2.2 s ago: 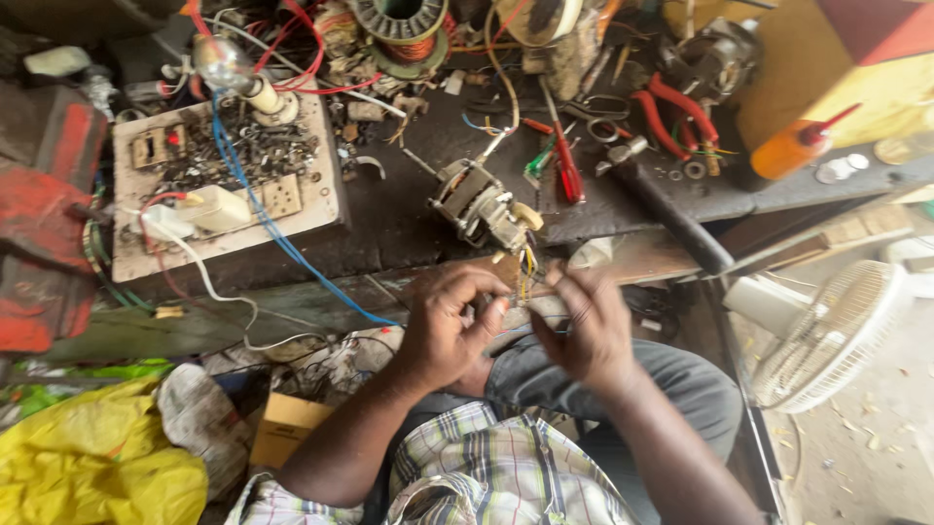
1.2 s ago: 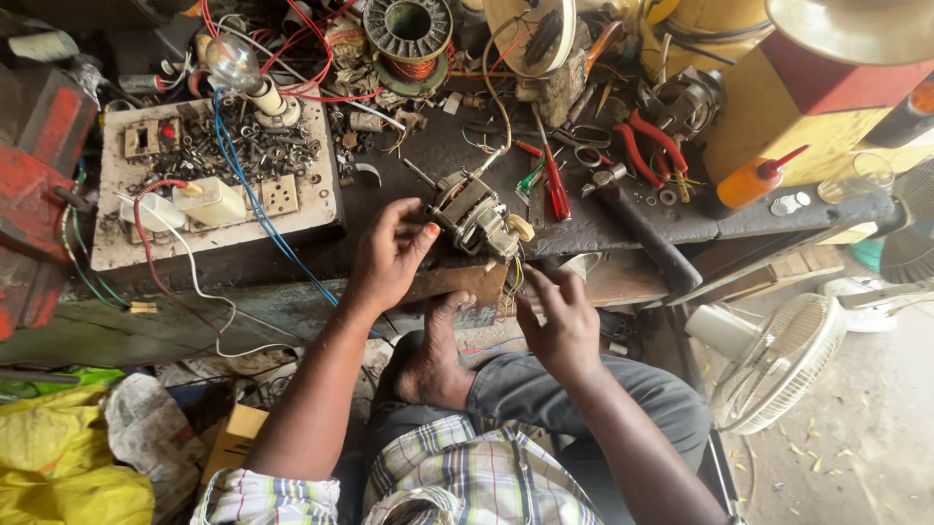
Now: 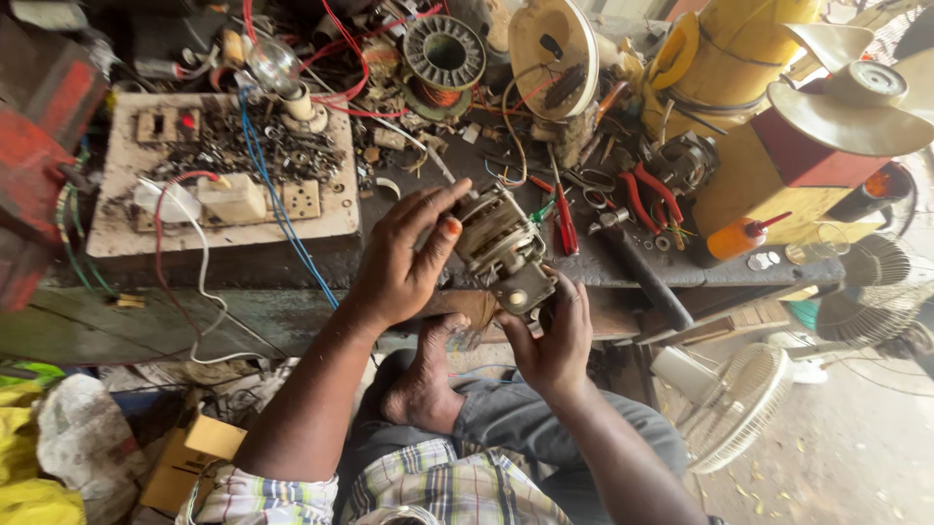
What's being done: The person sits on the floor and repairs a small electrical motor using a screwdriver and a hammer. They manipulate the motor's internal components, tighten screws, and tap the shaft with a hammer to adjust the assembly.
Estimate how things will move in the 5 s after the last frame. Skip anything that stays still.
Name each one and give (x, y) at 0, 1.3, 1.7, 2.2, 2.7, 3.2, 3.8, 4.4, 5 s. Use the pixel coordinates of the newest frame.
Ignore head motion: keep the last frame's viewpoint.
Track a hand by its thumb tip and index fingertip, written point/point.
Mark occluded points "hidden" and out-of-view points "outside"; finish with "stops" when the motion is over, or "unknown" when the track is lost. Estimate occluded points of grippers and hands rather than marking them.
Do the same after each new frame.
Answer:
small metal electric motor with wires: (499, 245) (520, 234) (525, 237) (519, 239) (520, 244) (518, 247) (518, 247) (518, 242) (515, 234)
long thin metal bolt: hidden hidden hidden hidden (568, 268) (538, 238) (532, 232) (523, 222) (524, 221)
left hand: (457, 223)/(464, 181) (513, 258)/(499, 196) (506, 260)/(514, 203) (519, 234)/(514, 192) (513, 233)/(515, 193) (512, 234)/(514, 194) (512, 235)/(513, 193) (511, 236)/(510, 184) (521, 240)/(508, 181)
right hand: (504, 312)/(550, 270) (573, 369)/(568, 352) (572, 405)/(572, 383) (572, 399)/(567, 387) (574, 296)/(584, 288) (544, 271)/(553, 259) (544, 263)/(553, 258) (533, 246)/(541, 244) (535, 242)/(544, 243)

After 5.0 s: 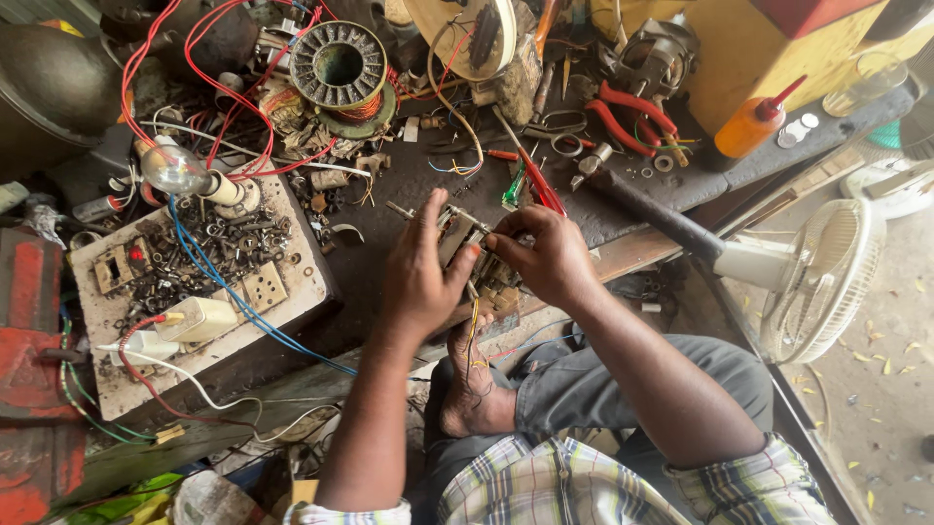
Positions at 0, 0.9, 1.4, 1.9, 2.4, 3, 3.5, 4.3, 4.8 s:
left hand: (474, 245)/(436, 189) (466, 286)/(421, 219) stops

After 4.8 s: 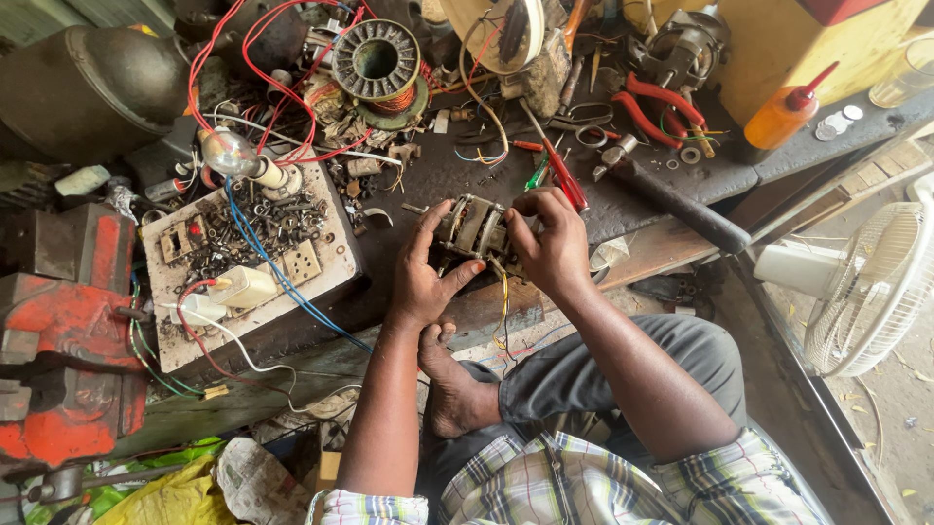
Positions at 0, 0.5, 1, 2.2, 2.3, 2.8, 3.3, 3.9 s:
small metal electric motor with wires: (476, 230) (486, 232) (491, 230) (504, 234) stops
red-handled screwdriver: (556, 160) (555, 167) (592, 195) (572, 292) (572, 292) (567, 287) (568, 285) (577, 280)
left hand: (484, 264)/(447, 202) (483, 262)/(448, 201) (498, 247)/(449, 185) (534, 270)/(484, 173) (536, 263)/(487, 173) (542, 258)/(486, 176) stops
right hand: (511, 213)/(518, 209) (549, 189)/(563, 170) (623, 228)/(624, 208) (603, 335)/(612, 314) (600, 336)/(609, 314) (597, 332)/(603, 307) (599, 333)/(603, 308) (598, 317)/(621, 282)

